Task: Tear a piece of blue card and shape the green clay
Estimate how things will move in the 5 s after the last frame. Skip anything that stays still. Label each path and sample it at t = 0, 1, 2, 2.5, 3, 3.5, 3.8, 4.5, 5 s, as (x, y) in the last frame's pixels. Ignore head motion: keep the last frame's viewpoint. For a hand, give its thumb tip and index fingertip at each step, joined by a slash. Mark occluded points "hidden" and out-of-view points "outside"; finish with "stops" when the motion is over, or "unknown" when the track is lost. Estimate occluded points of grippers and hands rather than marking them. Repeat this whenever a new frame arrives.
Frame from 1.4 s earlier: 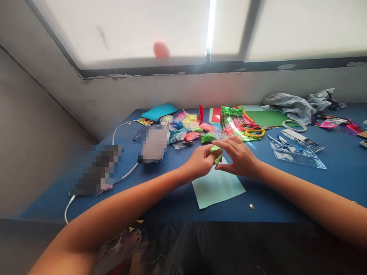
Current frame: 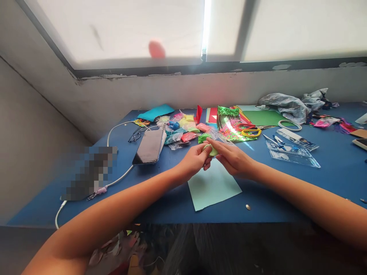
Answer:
light green clay lump: (212, 150) (219, 156) (217, 153) (225, 163) (226, 169) (222, 154) (219, 153) (226, 156) (217, 155)
left hand: (219, 143)/(212, 154) (226, 152)/(217, 166) (216, 156)/(214, 165) (223, 185)/(227, 181) (238, 157)/(225, 174) (229, 153)/(224, 161) (228, 155)/(221, 160) (235, 154)/(214, 174) (217, 138)/(212, 164)
right hand: (216, 158)/(206, 140) (217, 157)/(217, 161) (214, 163)/(205, 141) (218, 169)/(210, 159) (217, 162)/(213, 156) (206, 166)/(208, 134) (209, 162)/(209, 135) (223, 175)/(208, 138) (225, 178)/(207, 142)

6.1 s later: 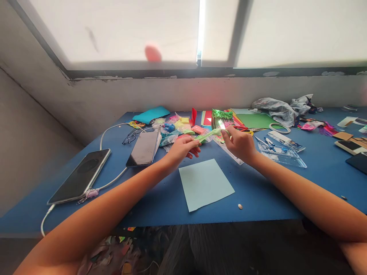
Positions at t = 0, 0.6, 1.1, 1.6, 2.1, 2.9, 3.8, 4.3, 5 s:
light green clay lump: (208, 135) (206, 157) (210, 154) (209, 146) (207, 148) (208, 155) (215, 166) (212, 152) (215, 155)
left hand: (203, 141)/(199, 147) (211, 151)/(213, 161) (216, 146)/(204, 165) (215, 149)/(207, 159) (213, 147)/(212, 149) (218, 152)/(210, 155) (215, 171)/(213, 178) (212, 156)/(206, 166) (224, 164)/(216, 170)
right hand: (221, 131)/(224, 139) (207, 159)/(202, 151) (209, 156)/(211, 158) (219, 137)/(221, 146) (209, 158)/(210, 160) (203, 166)/(213, 159) (214, 148)/(217, 155) (208, 160)/(214, 151) (218, 146)/(218, 160)

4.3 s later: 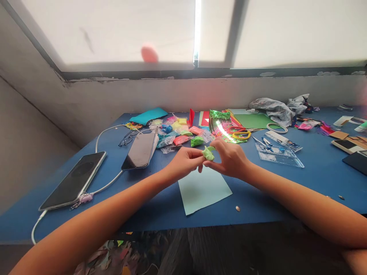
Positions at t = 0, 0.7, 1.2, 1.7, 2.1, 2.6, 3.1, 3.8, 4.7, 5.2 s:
light green clay lump: (209, 154) (211, 156) (208, 155) (207, 155) (210, 154) (213, 154) (209, 159) (214, 156) (208, 161) (206, 154)
left hand: (209, 158)/(203, 168) (220, 166)/(213, 172) (214, 154)/(211, 161) (205, 151)/(203, 159) (215, 152)/(204, 162) (217, 155)/(205, 170) (212, 153)/(205, 164) (215, 158)/(206, 168) (219, 156)/(208, 169) (211, 153)/(207, 163)
right hand: (204, 162)/(211, 153) (214, 148)/(215, 161) (208, 155)/(204, 164) (201, 164)/(209, 162) (213, 153)/(214, 159) (209, 155)/(207, 167) (213, 159)/(217, 169) (209, 160)/(212, 165) (206, 154)/(205, 169) (206, 146)/(210, 159)

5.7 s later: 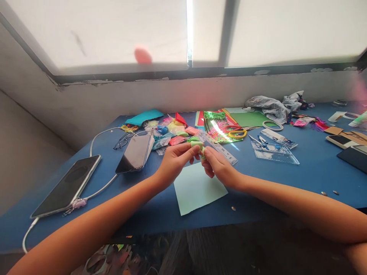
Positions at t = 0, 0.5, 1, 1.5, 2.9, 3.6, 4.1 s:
light green clay lump: (200, 150) (199, 151) (202, 155) (206, 157) (198, 145) (204, 158) (207, 157)
left hand: (202, 149)/(199, 160) (206, 156)/(197, 165) (201, 162)/(195, 169) (205, 162)/(198, 170) (187, 156)/(204, 151) (203, 155)/(193, 170) (208, 155)/(196, 169)
right hand: (202, 148)/(202, 161) (199, 159)/(205, 166) (197, 157)/(204, 158) (199, 150)/(206, 162) (209, 156)/(198, 143) (202, 158)/(203, 155) (198, 163)/(200, 158)

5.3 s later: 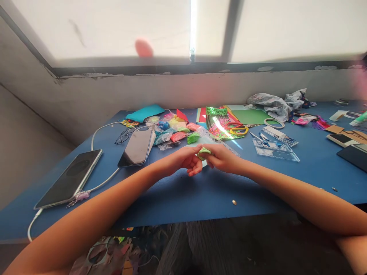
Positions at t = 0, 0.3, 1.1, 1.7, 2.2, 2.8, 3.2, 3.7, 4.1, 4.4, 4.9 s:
light green clay lump: (204, 152) (200, 142) (199, 140) (203, 141) (201, 140) (203, 143) (204, 142) (206, 141) (208, 142) stops
left hand: (207, 143)/(199, 170) (201, 135)/(201, 158) (198, 133)/(203, 158) (201, 136)/(204, 151) (200, 137)/(202, 151) (206, 155)/(207, 153) (205, 155)/(203, 159) (205, 157)/(213, 149) (205, 164)/(215, 154) (207, 165)/(210, 160) (207, 167)/(210, 161)
right hand: (201, 154)/(206, 160) (200, 145)/(197, 151) (204, 146)/(211, 152) (199, 144)/(212, 151) (210, 136)/(210, 148) (206, 130)/(200, 146) (207, 133)/(196, 135) (205, 154)/(198, 146) (203, 153)/(205, 150) (202, 152)/(205, 152) (202, 148)/(201, 150)

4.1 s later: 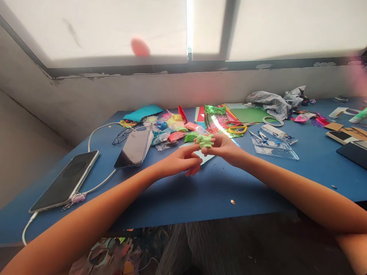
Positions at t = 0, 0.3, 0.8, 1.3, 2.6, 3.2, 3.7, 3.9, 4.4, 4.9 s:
light green clay lump: (205, 141) (206, 142) (207, 142) (207, 157) (205, 154) (203, 157) (198, 139) (199, 141) (204, 147) (205, 146)
left hand: (203, 164)/(213, 153) (204, 165)/(207, 159) (204, 167)/(207, 160) (193, 162)/(193, 166) (201, 172)/(198, 169) (199, 173)/(199, 171) (192, 155)/(202, 137) (193, 155)/(204, 138) (199, 163)/(206, 160) (200, 164)/(202, 165)
right hand: (200, 153)/(202, 149) (199, 152)/(202, 152) (198, 148)/(198, 150) (207, 130)/(192, 149) (198, 162)/(206, 161) (201, 159)/(203, 160) (198, 145)/(193, 151) (199, 148)/(194, 149) (200, 157)/(198, 152) (199, 153)/(205, 156)

